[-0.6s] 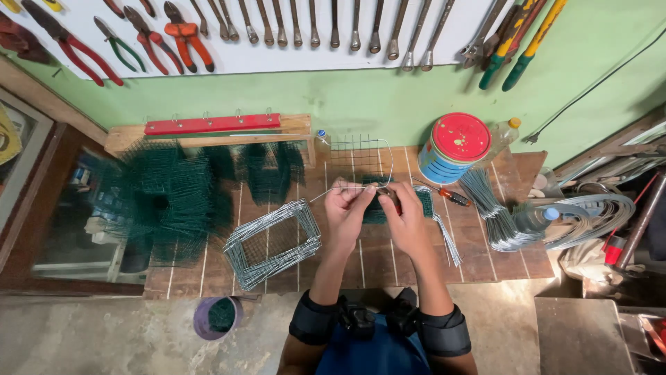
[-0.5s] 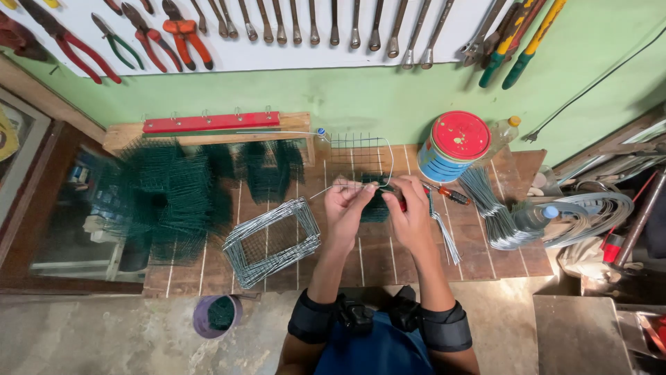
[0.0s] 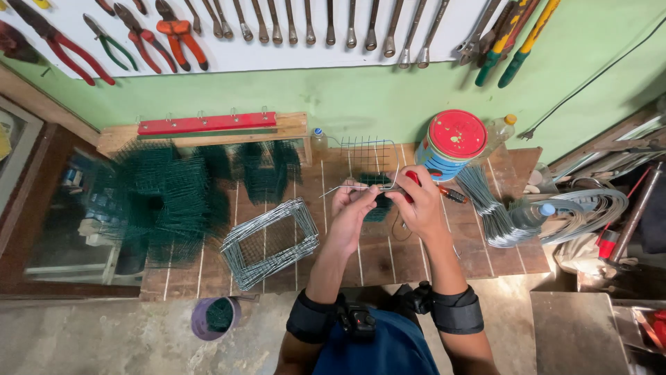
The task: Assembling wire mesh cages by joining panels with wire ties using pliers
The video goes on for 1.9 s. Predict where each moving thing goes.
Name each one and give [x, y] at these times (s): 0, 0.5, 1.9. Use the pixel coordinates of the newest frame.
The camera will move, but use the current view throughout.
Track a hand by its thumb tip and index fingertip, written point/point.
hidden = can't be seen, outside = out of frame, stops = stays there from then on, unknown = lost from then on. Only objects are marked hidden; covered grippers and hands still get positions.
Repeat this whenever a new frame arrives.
wire mesh panel with wire frame: [364, 164] [362, 164] [341, 169]
red-handled pliers: [406, 182] [404, 181] [380, 189]
right hand: [386, 195]/[393, 175] [384, 193]/[392, 175] [374, 188]/[379, 187]

